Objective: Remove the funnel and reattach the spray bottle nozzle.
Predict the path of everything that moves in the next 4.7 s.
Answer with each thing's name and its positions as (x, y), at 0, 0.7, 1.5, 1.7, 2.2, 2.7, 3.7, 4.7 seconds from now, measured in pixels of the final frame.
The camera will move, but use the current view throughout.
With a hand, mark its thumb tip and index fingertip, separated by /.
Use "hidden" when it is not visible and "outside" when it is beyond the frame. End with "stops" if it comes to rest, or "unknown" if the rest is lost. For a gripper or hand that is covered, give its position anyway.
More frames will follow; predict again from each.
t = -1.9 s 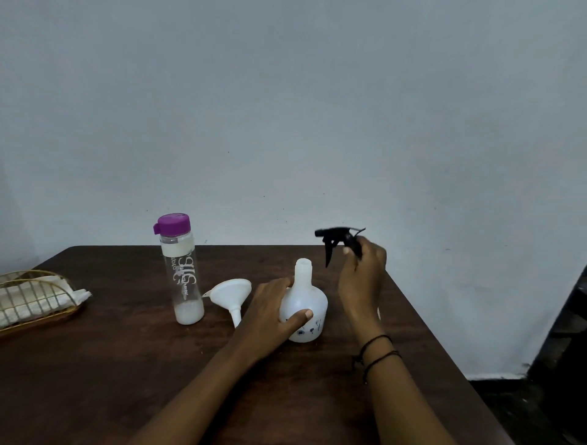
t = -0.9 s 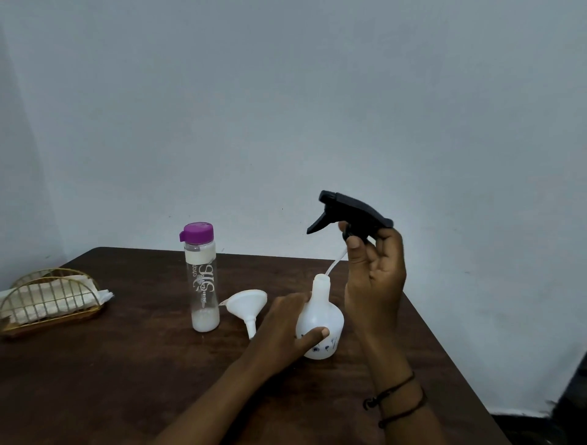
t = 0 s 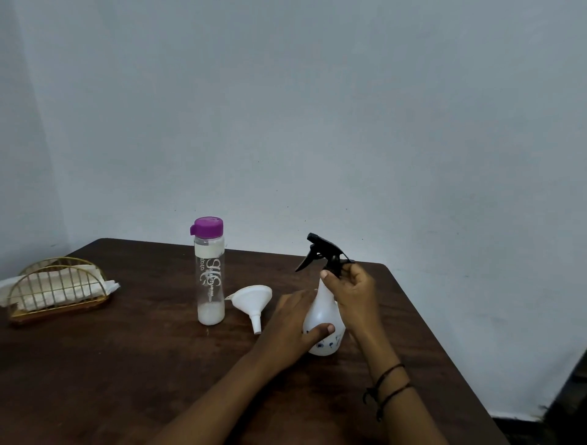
black trigger spray nozzle: (327, 252) (331, 257) (331, 260) (331, 259) (331, 258) (331, 259) (326, 260) (338, 269)
white spray bottle with blue flower print: (324, 323) (324, 323) (324, 323) (324, 323) (315, 323) (318, 320) (316, 320) (323, 341)
left hand: (334, 322)/(321, 290) (330, 321)/(318, 288) (331, 321)/(321, 289) (330, 320)/(320, 291) (330, 322)/(318, 294) (333, 341)/(315, 296) (330, 331)/(312, 301) (342, 348)/(335, 306)
right hand: (323, 273)/(328, 266) (323, 275)/(327, 271) (315, 273)/(334, 274) (322, 273)/(325, 269) (324, 274)/(324, 272) (322, 276)/(318, 270) (315, 277)/(312, 272) (312, 269)/(341, 261)

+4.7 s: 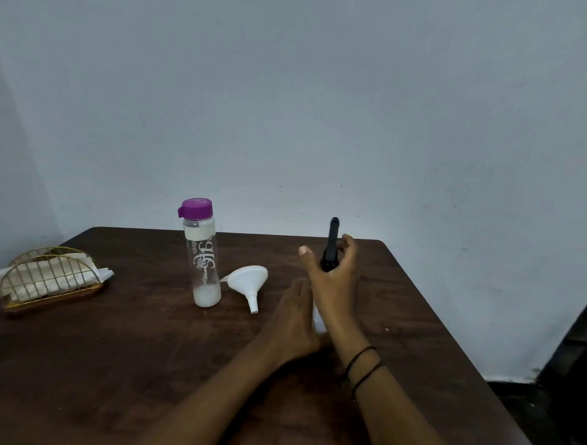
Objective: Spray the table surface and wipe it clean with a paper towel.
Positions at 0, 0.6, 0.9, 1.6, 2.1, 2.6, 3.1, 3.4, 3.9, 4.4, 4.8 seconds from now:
black trigger spray nozzle: (331, 245) (343, 279) (371, 323) (357, 269) (354, 224) (349, 226) stops
white spray bottle with blue flower print: (318, 317) (424, 370) (489, 404) (419, 351) (346, 287) (342, 284) stops
folded white paper towel: hidden hidden hidden hidden hidden hidden hidden hidden (60, 263) (64, 243) (173, 269)
left hand: (338, 322)/(330, 282) (262, 267)/(273, 263) (261, 269)/(271, 265) (268, 274)/(276, 272) (274, 276)/(279, 272) (271, 271)/(276, 267) (132, 243)/(139, 237) outside/(3, 246) (24, 270)/(16, 250) (58, 266)/(27, 238) (162, 279)/(164, 268)
right hand: (305, 247)/(334, 237) (337, 302)/(319, 285) (362, 352)/(340, 328) (340, 292)/(339, 279) (333, 226)/(335, 229) (348, 254)/(372, 243) (142, 243)/(140, 247) (93, 255)/(84, 261) (95, 260)/(77, 255) (99, 228)/(89, 215) (190, 265)/(187, 265)

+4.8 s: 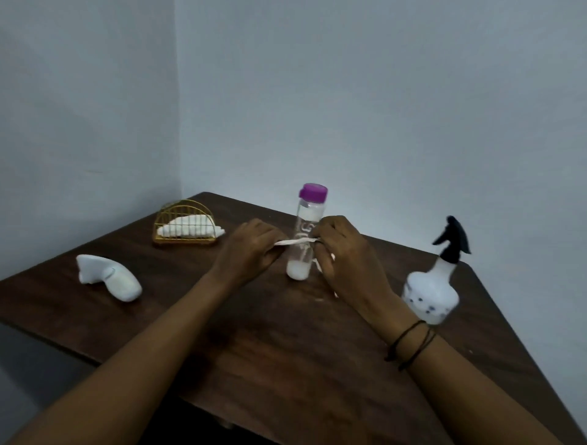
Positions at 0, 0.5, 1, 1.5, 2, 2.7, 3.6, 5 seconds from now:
folded white paper towel: (296, 241) (381, 356) (373, 347) (411, 352) (386, 333) (377, 352) (444, 403) outside
left hand: (282, 247)/(283, 239) (349, 320)/(363, 317) (366, 286)/(378, 274) (380, 293)/(384, 282) (376, 292)/(380, 284) (379, 296)/(384, 290) (435, 365)/(426, 352) outside
right hand: (320, 240)/(314, 241) (422, 397)/(404, 386) (377, 382)/(369, 341) (406, 381)/(401, 341) (381, 360)/(382, 327) (374, 385)/(371, 342) (452, 427)/(442, 393) outside

